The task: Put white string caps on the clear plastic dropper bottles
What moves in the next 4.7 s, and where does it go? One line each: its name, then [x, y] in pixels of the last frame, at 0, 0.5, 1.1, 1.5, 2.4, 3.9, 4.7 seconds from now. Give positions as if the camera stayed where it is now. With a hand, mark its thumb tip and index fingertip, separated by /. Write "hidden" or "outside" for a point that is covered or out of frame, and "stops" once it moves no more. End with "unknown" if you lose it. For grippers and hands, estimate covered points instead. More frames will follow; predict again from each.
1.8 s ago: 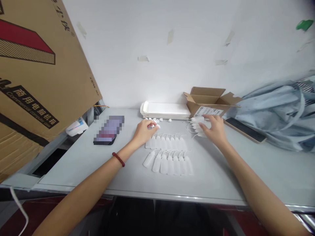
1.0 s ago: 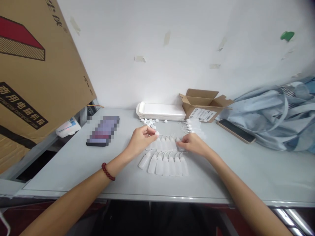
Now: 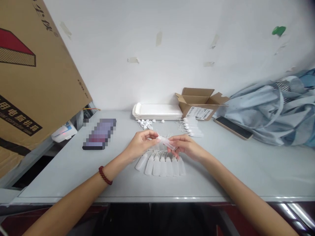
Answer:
left hand: [161, 141]/[160, 138] [162, 142]/[162, 144] [162, 143]/[163, 142] [161, 141]/[157, 151] [163, 146]/[164, 145] [161, 142]/[157, 151] [160, 137]/[155, 149]
right hand: [170, 144]/[165, 148] [170, 139]/[167, 141] [170, 138]/[167, 140] [169, 140]/[166, 141] [170, 138]/[168, 141] [166, 140]/[163, 139] [168, 138]/[165, 137]

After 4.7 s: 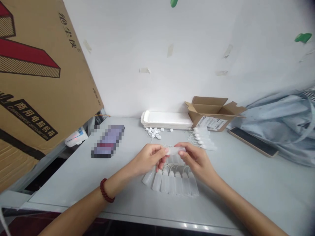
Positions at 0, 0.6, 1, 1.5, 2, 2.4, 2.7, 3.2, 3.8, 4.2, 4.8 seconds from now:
clear plastic dropper bottle: [176, 151] [177, 151] [214, 130] [207, 131] [206, 134] [205, 134] [204, 131] [204, 131] [204, 131] hidden hidden
white string cap: [168, 151] [169, 152] [207, 126] [198, 130] [197, 132] [196, 132] [197, 130] [197, 130] [197, 130] hidden hidden
clear plastic dropper bottle: hidden hidden [179, 157] [179, 157] [179, 157] [179, 157] [179, 157] [180, 155] [183, 146] [175, 154] [172, 153]
white string cap: hidden hidden hidden hidden [148, 137] [147, 138] [145, 135] [148, 134] [157, 139] [166, 146] [165, 148]
left hand: [170, 150]/[165, 162] [169, 154]/[170, 156] [146, 137]/[150, 137] [151, 138]/[156, 138] [149, 138]/[152, 137] [147, 140]/[151, 138] [144, 138]/[147, 135] [150, 137]/[148, 135] [159, 141]/[156, 138] [166, 147]/[164, 141] [168, 152]/[165, 145]
right hand: [179, 151]/[175, 149] [180, 145]/[182, 155] [218, 128]/[217, 131] [212, 133]/[209, 129] [209, 136]/[208, 133] [212, 135]/[213, 133] [199, 139]/[197, 140] [183, 156]/[187, 161] [184, 150]/[190, 156] [176, 155]/[174, 160] [177, 153]/[176, 154]

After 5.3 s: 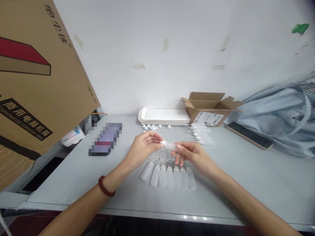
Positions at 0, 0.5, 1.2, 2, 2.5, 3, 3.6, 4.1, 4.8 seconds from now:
white string cap: [163, 143] [164, 145] [164, 146] [164, 146] [166, 147] [166, 150] [167, 146] [166, 147] [165, 149]
left hand: [165, 146]/[161, 140] [167, 146]/[166, 147] [165, 144]/[163, 154] [165, 142]/[163, 153] [169, 147]/[167, 154] [169, 152]/[168, 155] [167, 146]/[167, 156] [166, 151]/[166, 153] [166, 147]/[164, 157]

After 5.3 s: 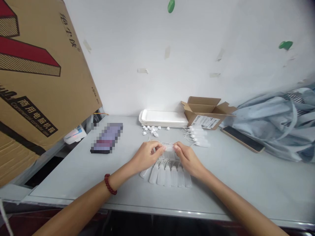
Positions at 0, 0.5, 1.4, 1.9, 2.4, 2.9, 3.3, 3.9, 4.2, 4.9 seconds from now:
clear plastic dropper bottle: [170, 148] [171, 149] [202, 131] [201, 135] [201, 134] [201, 134] [201, 134] hidden hidden hidden
white string cap: [163, 148] [165, 149] [193, 129] [192, 133] [193, 133] [193, 133] [193, 133] hidden hidden hidden
clear plastic dropper bottle: [188, 178] [188, 178] [188, 178] [188, 178] [188, 178] [188, 178] [191, 177] [186, 143] [178, 147] [179, 144]
white string cap: hidden hidden hidden hidden [145, 136] [141, 133] [143, 132] [154, 138] [160, 143] [165, 148]
left hand: [165, 147]/[163, 156] [165, 148]/[162, 155] [145, 137]/[149, 132] [143, 138]/[147, 138] [142, 138]/[148, 138] [141, 135]/[144, 129] [144, 134]/[145, 128] [156, 139]/[155, 134] [163, 145]/[161, 140] [167, 150]/[166, 146]
right hand: [175, 145]/[176, 154] [175, 144]/[180, 156] [207, 130]/[206, 131] [203, 135]/[203, 134] [204, 137]/[205, 134] [192, 156]/[202, 162] [190, 172]/[200, 172] [183, 144]/[184, 144] [175, 148]/[177, 148] [180, 147]/[179, 146]

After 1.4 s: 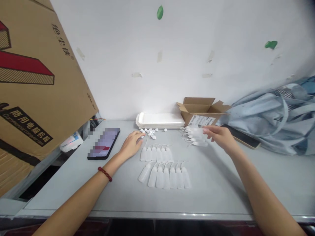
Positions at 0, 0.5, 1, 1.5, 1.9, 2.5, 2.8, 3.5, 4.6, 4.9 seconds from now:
clear plastic dropper bottle: [186, 179] [186, 179] [186, 179] [186, 179] [189, 178] [183, 144] [176, 149] [177, 145] [169, 149] [168, 149]
white string cap: hidden hidden [143, 140] [139, 137] [140, 136] [151, 141] [157, 146] [162, 150] [162, 147] [161, 147]
left hand: [142, 140]/[147, 135] [141, 141]/[145, 141] [140, 142]/[146, 142] [139, 138]/[142, 133] [142, 138]/[143, 131] [153, 142]/[152, 137] [160, 148]/[158, 143] [164, 152]/[163, 148] [163, 149]/[160, 141] [162, 149]/[158, 141]
right hand: [203, 130]/[203, 131] [200, 136]/[200, 134] [202, 137]/[203, 134] [190, 157]/[200, 163] [189, 174]/[199, 172] [180, 146]/[182, 146] [173, 150]/[175, 150] [178, 149]/[177, 147] [170, 151]/[166, 145] [172, 147]/[167, 145]

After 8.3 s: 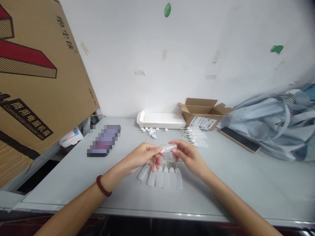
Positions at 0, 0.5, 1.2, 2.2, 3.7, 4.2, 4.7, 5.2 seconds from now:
clear plastic dropper bottle: [170, 148] [171, 151] [170, 150] [196, 129] [201, 141] stops
white string cap: [162, 149] [164, 152] [163, 149] [190, 125] [194, 140] stops
clear plastic dropper bottle: [179, 180] [179, 180] [179, 180] [179, 180] [179, 180] [179, 180] [181, 175] [179, 154]
white string cap: hidden hidden hidden hidden [152, 133] [153, 135] [157, 142] [162, 149]
left hand: [164, 147]/[163, 160] [166, 155]/[163, 163] [163, 147]/[160, 159] [146, 135]/[149, 134] [151, 137]/[156, 136] [154, 136]/[154, 133] [159, 145]/[158, 140] [164, 151]/[163, 147]
right hand: [173, 149]/[169, 145] [174, 148]/[173, 154] [172, 151]/[168, 150] [200, 129]/[198, 132] [204, 142]/[207, 139] [191, 158]/[196, 162] [185, 177]/[195, 184] [181, 161]/[190, 167]

